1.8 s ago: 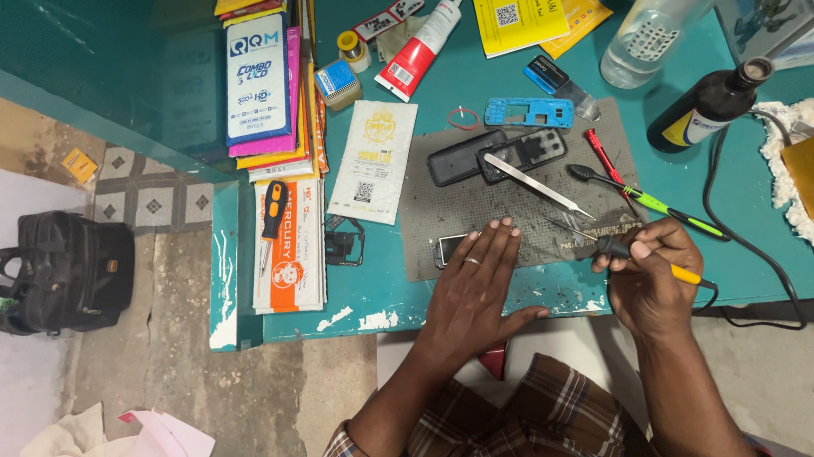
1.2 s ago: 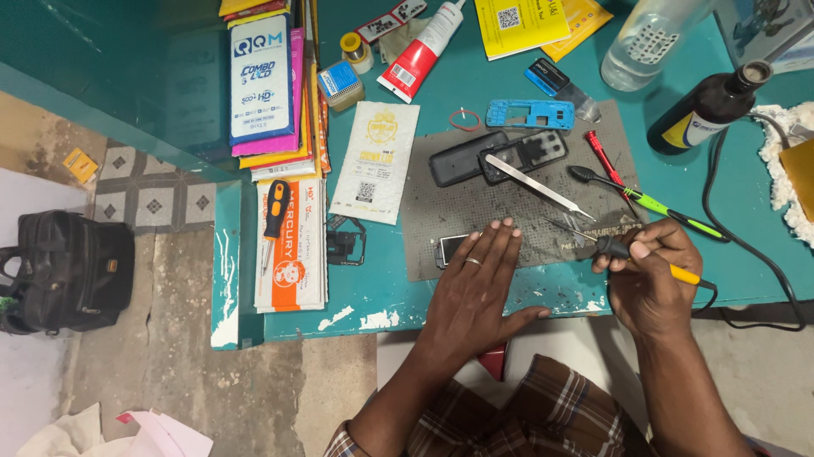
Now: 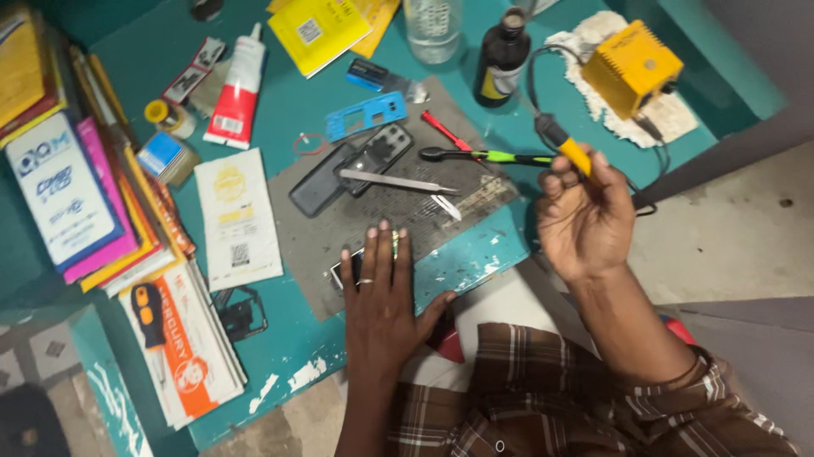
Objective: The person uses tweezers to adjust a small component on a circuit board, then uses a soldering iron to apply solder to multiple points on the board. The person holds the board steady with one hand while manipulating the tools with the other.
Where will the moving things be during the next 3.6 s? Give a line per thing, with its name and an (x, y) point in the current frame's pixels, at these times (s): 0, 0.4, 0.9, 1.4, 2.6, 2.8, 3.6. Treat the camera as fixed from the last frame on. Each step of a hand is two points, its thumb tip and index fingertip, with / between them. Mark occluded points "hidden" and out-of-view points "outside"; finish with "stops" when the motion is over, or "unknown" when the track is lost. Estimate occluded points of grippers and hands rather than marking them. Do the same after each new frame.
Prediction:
yellow-handled soldering iron: (567, 147) (672, 76) (660, 46) (658, 37) hidden hidden hidden
phone circuit board: (364, 260) (364, 260) (373, 255) (377, 256) (377, 254) (379, 254) (371, 252)
left hand: (453, 289)/(399, 231) (446, 291)/(390, 234) (435, 286)/(381, 243) (441, 284)/(384, 241) (456, 283)/(392, 237) (454, 283)/(391, 239) (375, 272)/(362, 248)
right hand: (606, 160)/(583, 156) (720, 100)/(700, 100) (697, 78)/(666, 62) (700, 61)/(680, 53) (694, 91)/(669, 67) (690, 121)/(673, 112) (537, 211)/(552, 208)

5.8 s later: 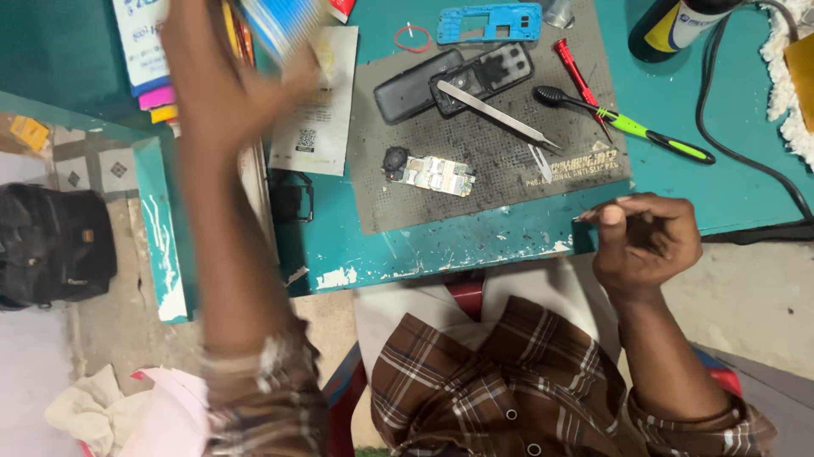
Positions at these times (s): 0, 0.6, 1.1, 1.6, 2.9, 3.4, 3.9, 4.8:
square flux paste container: (287, 28) (466, 250) (461, 246) (460, 244) (404, 215) stops
square lid with blue label and white underside: (277, 15) (468, 241) (468, 236) (466, 235) (596, 174) (591, 179) (590, 178) (594, 173)
left hand: (309, 43)/outside (477, 275)/(419, 220) (477, 263)/(424, 217) (464, 255)/(425, 211) (392, 142)/(302, 96) (313, 26)/(279, 20) outside (502, 273)/(483, 227)
right hand: (613, 210)/(628, 207) (468, 289)/(479, 239) (464, 278)/(474, 228) (469, 266)/(451, 208) (623, 175)/(641, 177) (611, 182)/(629, 183) (613, 179)/(636, 176) (510, 263)/(500, 233)

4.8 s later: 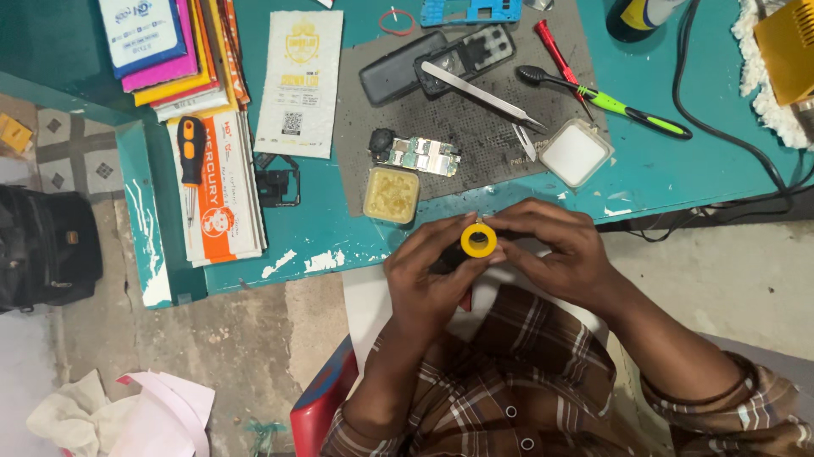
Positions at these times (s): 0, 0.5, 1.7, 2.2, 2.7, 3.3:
yellow solder wire spool: (478, 241) (473, 235) (508, 245) (507, 221) (516, 207) (512, 193)
left hand: (491, 257)/(471, 212) (483, 253)/(467, 219) (500, 264)/(494, 231) (502, 242)/(495, 211) (509, 231)/(498, 196) (517, 215)/(493, 166)
right hand: (498, 248)/(487, 218) (501, 249)/(492, 214) (529, 254)/(525, 229) (536, 230)/(538, 218) (543, 214)/(545, 202) (547, 213)/(558, 208)

